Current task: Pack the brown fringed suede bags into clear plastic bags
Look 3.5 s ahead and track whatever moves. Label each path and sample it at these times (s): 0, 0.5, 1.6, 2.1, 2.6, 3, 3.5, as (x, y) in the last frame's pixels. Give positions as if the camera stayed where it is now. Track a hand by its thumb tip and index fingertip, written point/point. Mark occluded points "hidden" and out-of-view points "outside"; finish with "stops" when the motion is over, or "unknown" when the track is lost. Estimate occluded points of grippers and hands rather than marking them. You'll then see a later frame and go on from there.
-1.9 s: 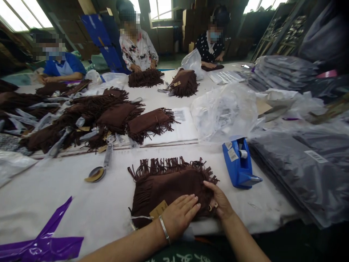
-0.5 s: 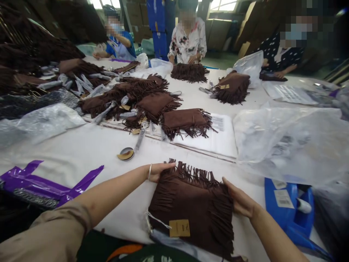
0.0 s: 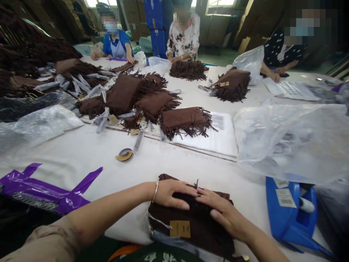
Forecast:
brown fringed suede bag: (194, 215) (196, 231) (193, 194) (191, 193) stops
clear plastic bag: hidden hidden (212, 133) (213, 132) (218, 133) (216, 148) (210, 159)
left hand: (188, 209)/(199, 195) (171, 237)/(181, 240) (190, 147)/(192, 145) (190, 141)/(189, 142) (201, 133)/(194, 139) (195, 140)/(198, 139) (182, 156)/(185, 154)
right hand: (209, 211)/(197, 197) (252, 193)/(237, 181) (178, 199)/(175, 188) unknown

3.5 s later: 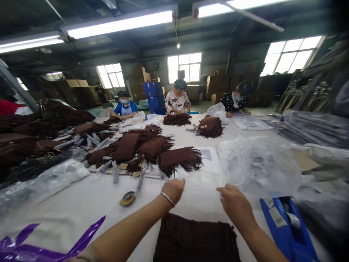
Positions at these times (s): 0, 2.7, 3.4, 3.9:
brown fringed suede bag: (196, 242) (187, 230) (197, 233) (196, 225)
clear plastic bag: (201, 186) (199, 216) (201, 257) (203, 253)
left hand: (180, 188)/(182, 185) (150, 192)/(156, 194) outside outside
right hand: (227, 199)/(218, 191) (272, 203)/(266, 193) outside outside

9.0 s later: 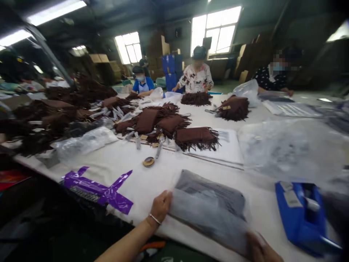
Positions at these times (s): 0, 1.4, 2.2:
clear plastic bag: (208, 210) (216, 209) (211, 206)
small piece of clear tape: hidden outside (245, 211)
left hand: (171, 194)/(172, 201) (200, 198)/(197, 197) (199, 194)/(197, 195)
right hand: (246, 232)/(243, 229) outside (254, 219)/(255, 197)

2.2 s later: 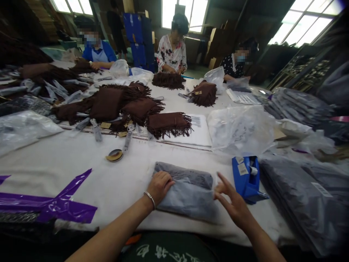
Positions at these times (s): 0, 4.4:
brown fringed suede bag: (184, 189) (164, 186)
clear plastic bag: (184, 192) (164, 188)
left hand: (174, 183)/(171, 184) (156, 201)/(164, 192)
right hand: (219, 196)/(221, 176) (174, 176)/(160, 180)

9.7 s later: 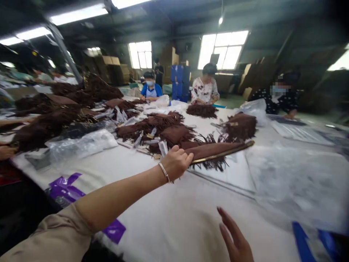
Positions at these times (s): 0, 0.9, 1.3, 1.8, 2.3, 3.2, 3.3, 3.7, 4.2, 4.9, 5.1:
brown fringed suede bag: (213, 152) (229, 244) (229, 249) (225, 248) (226, 251) (224, 242) (223, 240) (222, 243) (224, 251) stops
left hand: (191, 164)/(193, 158) outside (173, 241)/(182, 234) (160, 211)/(167, 210) outside outside outside (174, 228)/(181, 231) outside outside outside
right hand: (221, 225)/(220, 208) outside/(220, 251) outside/(200, 261) outside/(192, 245) outside/(193, 243) outside/(198, 240) outside/(198, 243) outside/(199, 249) outside/(195, 246) outside/(191, 245) outside/(191, 245)

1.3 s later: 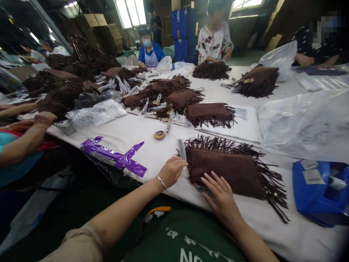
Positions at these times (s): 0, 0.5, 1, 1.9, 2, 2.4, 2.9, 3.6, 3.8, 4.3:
left hand: (183, 169)/(190, 165) (171, 152)/(177, 152) (192, 190)/(194, 197) (193, 185)/(195, 188) (190, 181)/(194, 186) (183, 165)/(189, 167) (183, 197)/(186, 194) (184, 186)/(186, 187) (191, 184)/(195, 189) (196, 184)/(198, 185)
right hand: (208, 193)/(204, 180) (205, 183)/(198, 173) (202, 183)/(199, 173) (213, 186)/(202, 171) (212, 186)/(203, 172) (216, 190)/(204, 174) (211, 188)/(201, 174) (199, 188)/(197, 173) (199, 187)/(197, 173) (203, 182)/(198, 173)

